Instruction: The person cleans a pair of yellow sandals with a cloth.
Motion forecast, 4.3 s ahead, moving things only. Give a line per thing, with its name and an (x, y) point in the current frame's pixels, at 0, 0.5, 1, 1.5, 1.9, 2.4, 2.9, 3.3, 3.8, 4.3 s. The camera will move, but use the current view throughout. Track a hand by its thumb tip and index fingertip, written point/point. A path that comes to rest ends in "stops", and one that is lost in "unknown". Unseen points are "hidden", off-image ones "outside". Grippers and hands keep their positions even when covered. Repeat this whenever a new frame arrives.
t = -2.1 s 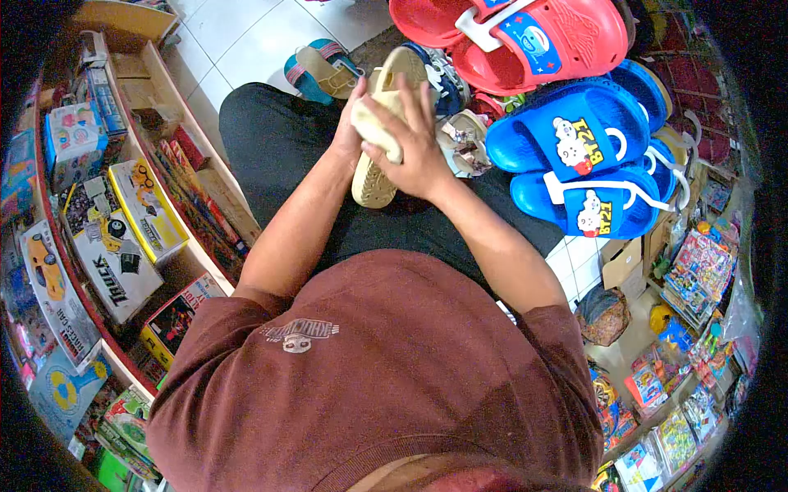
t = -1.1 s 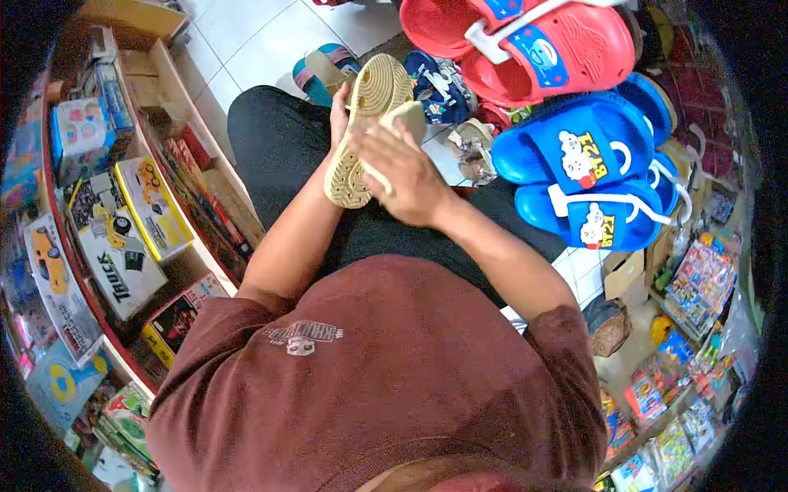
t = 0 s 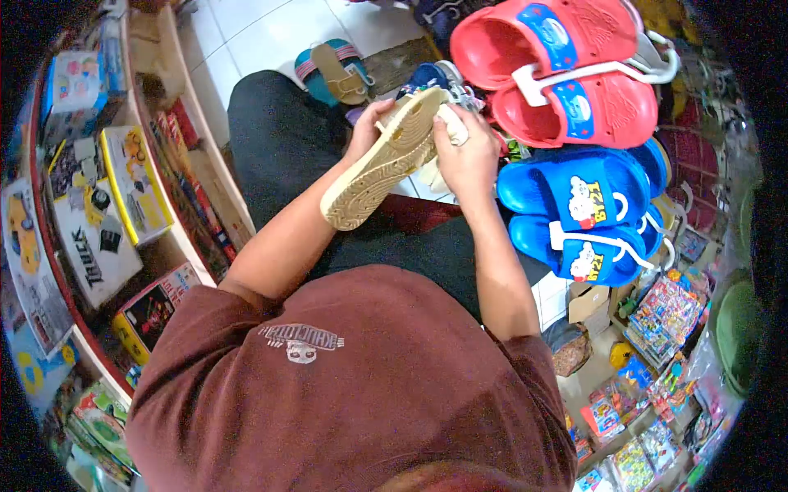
yellow slide sandal: (384, 157) (387, 153) (377, 150) (377, 145) (380, 147) (376, 153) (373, 155) (379, 171) (375, 146) (362, 186)
pale yellow cloth: (448, 130) (415, 187) (407, 145) (439, 124) (436, 125) (391, 130) (437, 146) (415, 115) (328, 212) (392, 125)
left hand: (388, 100)/(423, 106) (369, 98)/(388, 104) (371, 90)/(409, 88) (363, 90)/(401, 85) (373, 90)/(417, 86) (369, 97)/(413, 92) (373, 100)/(413, 95) (393, 91)/(432, 90) (366, 95)/(398, 89) (379, 94)/(414, 91)
right hand: (439, 121)/(451, 108) (402, 143)/(403, 140) (393, 140)/(399, 120) (439, 120)/(442, 91) (429, 132)/(454, 91) (393, 153)/(377, 110) (440, 156)/(446, 107) (404, 142)/(437, 85) (342, 265)/(325, 204) (379, 174)/(369, 117)

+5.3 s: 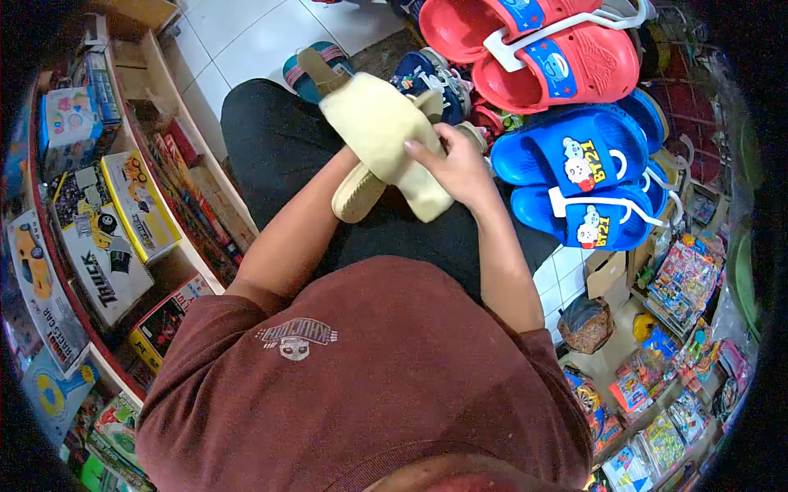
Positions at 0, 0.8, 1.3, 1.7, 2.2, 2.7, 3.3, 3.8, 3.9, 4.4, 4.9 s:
yellow slide sandal: (367, 180) (358, 165) (365, 153) (377, 151) (369, 144) (409, 138) (373, 157) (307, 190) (323, 198) stops
pale yellow cloth: (387, 138) (391, 165) (392, 132) (402, 131) (372, 129) (441, 113) (420, 160) (410, 156) (402, 162) (402, 181) (400, 177)
left hand: (381, 89)/(413, 90) (374, 88)/(405, 91) (361, 87)/(401, 83) (372, 93)/(409, 90) (357, 92)/(388, 84) (384, 99)/(381, 81) (378, 115)/(380, 94) (314, 158)/(311, 142) (332, 170)/(331, 155) (343, 172)/(339, 158) (346, 177)/(337, 158)
right hand: (407, 146)/(419, 139) (402, 128)/(397, 120) (387, 128)/(444, 98) (390, 114)/(424, 76) (359, 150)/(382, 99) (414, 119)/(384, 115) (411, 155)/(406, 107) (412, 173)/(406, 116) (406, 182)/(389, 135) (420, 195)/(386, 178) (416, 188)/(385, 180)

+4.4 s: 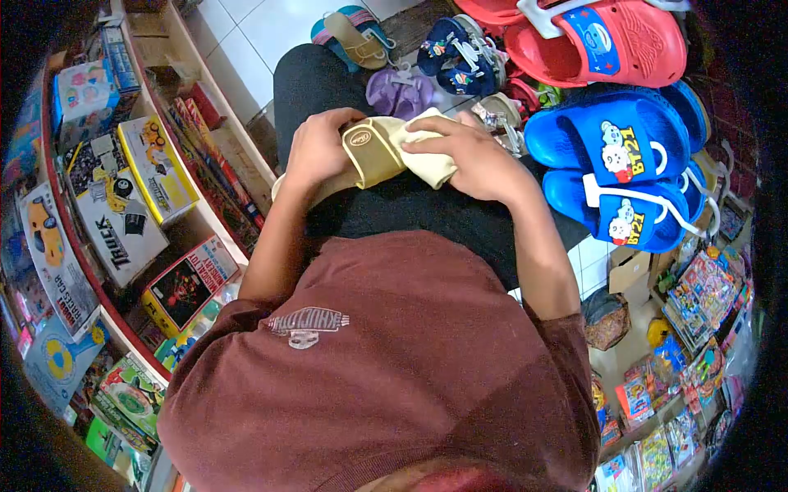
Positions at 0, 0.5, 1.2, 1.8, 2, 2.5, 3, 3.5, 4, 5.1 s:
yellow slide sandal: (348, 160) (348, 160) (392, 142) (366, 136) (377, 118) (383, 103) (386, 98) (380, 96) (397, 105) (383, 109)
pale yellow cloth: (427, 149) (425, 144) (444, 88) (401, 162) (420, 140) (399, 138) (406, 119) (395, 116) (428, 99) (395, 115)
left hand: (364, 136)/(361, 121) (368, 141)/(360, 121) (386, 101)/(403, 100) (310, 105)/(373, 84) (324, 84)/(393, 83) (347, 75)/(402, 71) (358, 73)/(408, 73) (342, 77)/(399, 72) (373, 87)/(395, 76) (337, 71)/(398, 66)
right hand: (445, 164)/(409, 144) (442, 157)/(409, 146) (445, 110)/(442, 58) (400, 199)/(382, 132) (410, 149)/(405, 102) (401, 190)/(377, 128) (390, 130)/(412, 98) (389, 133)/(402, 92) (413, 99)/(424, 88) (379, 105)/(398, 100)

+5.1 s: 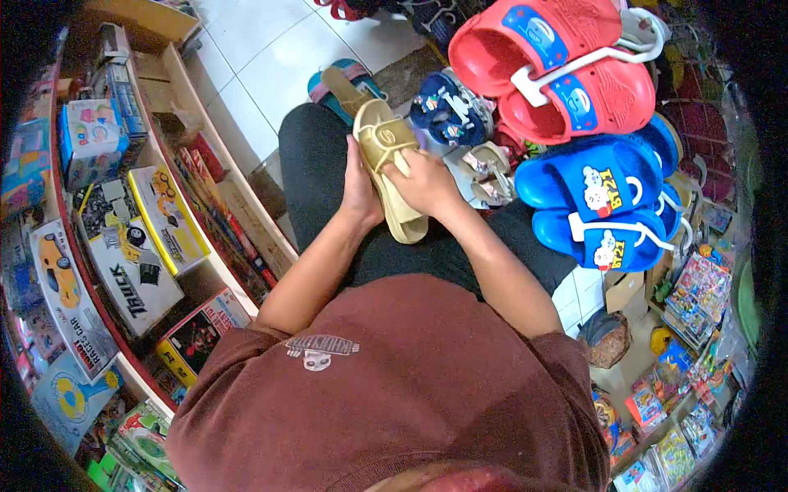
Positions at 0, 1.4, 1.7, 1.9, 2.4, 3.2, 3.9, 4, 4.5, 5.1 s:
yellow slide sandal: (389, 171) (376, 185) (391, 218) (387, 219) (363, 244) (318, 152) (383, 152) (407, 162) (412, 191) (381, 208)
pale yellow cloth: (399, 175) (501, 192) (475, 194) (484, 186) (381, 202) (403, 274) (439, 226) (453, 229) (485, 223) (438, 197)
left hand: (347, 136)/(401, 129) (355, 127)/(402, 135) (409, 159)/(421, 149) (405, 150)/(423, 155) (382, 135)/(424, 149) (292, 115)/(313, 109) (315, 120)/(338, 107) (297, 123)/(301, 117) (418, 225)/(398, 192) (404, 216)/(398, 192)
right hand: (385, 166)/(401, 160) (532, 172)/(460, 173) (516, 175)/(459, 156) (525, 169)/(478, 150) (384, 240)/(362, 204) (421, 261)/(389, 271) (424, 205)/(428, 193) (437, 215)/(443, 199) (484, 203)/(469, 195) (409, 237)/(432, 178)

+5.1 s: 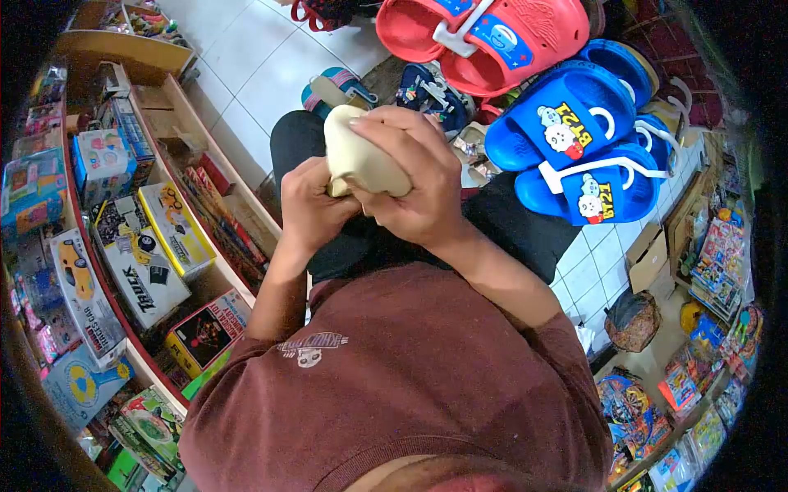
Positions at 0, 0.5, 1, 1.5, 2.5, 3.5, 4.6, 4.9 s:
yellow slide sandal: (340, 184) (302, 167) (280, 167) (273, 159) (292, 157) (299, 173) (297, 162) (309, 189)
pale yellow cloth: (363, 154) (341, 176) (315, 192) (301, 198) (329, 203) (402, 216) (405, 210) (417, 185)
left hand: (364, 190)/(353, 167) (347, 177)/(335, 152) (247, 134)/(265, 145) (242, 126)/(262, 138) (257, 116)/(274, 134) (235, 123)/(256, 134) (229, 116)/(250, 96) (268, 118)/(304, 104)
right hand: (346, 197)/(349, 135) (340, 221)/(354, 143) (334, 221)/(310, 175) (326, 226)/(290, 173) (314, 188)/(334, 174) (385, 202)/(389, 197) (384, 197)/(395, 181) (401, 165)/(399, 145)

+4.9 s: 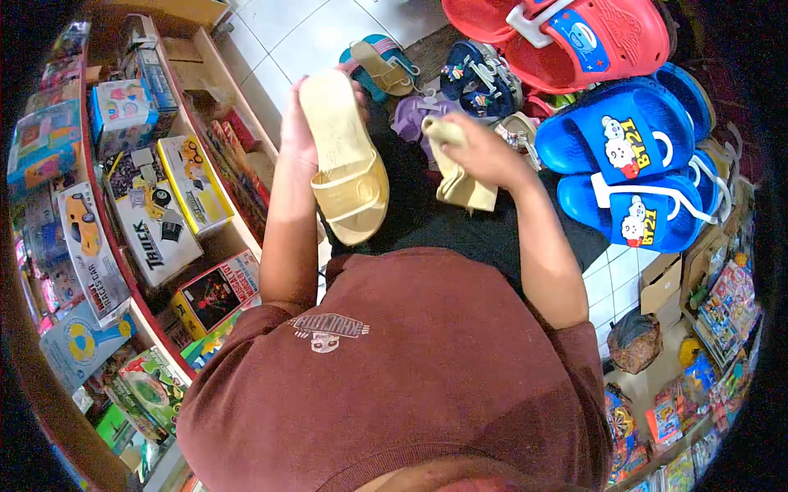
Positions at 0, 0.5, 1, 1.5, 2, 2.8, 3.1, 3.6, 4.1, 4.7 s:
yellow slide sandal: (343, 157) (394, 179) (394, 180) (392, 173) (392, 173) (388, 175) stops
pale yellow cloth: (458, 169) (444, 155) (435, 142) (439, 174) (449, 135) (434, 163) (428, 167) (459, 153) (447, 183) (431, 153)
left hand: (307, 77)/(349, 67) (404, 96)/(436, 110) (408, 98)/(433, 112) (411, 95)/(438, 112) (410, 96)/(435, 113) (416, 100)/(437, 117) (419, 104)/(439, 121) (415, 102)/(438, 121) (416, 99)/(440, 119) (416, 97)/(437, 114)
right hand: (444, 145)/(444, 124) (438, 110)/(435, 95) (424, 132)/(418, 111) (418, 169)/(406, 149) (434, 130)/(431, 112) (416, 153)/(408, 132) (412, 162)/(401, 141) (443, 139)/(441, 121) (424, 178)/(420, 159) (412, 148)/(407, 128)

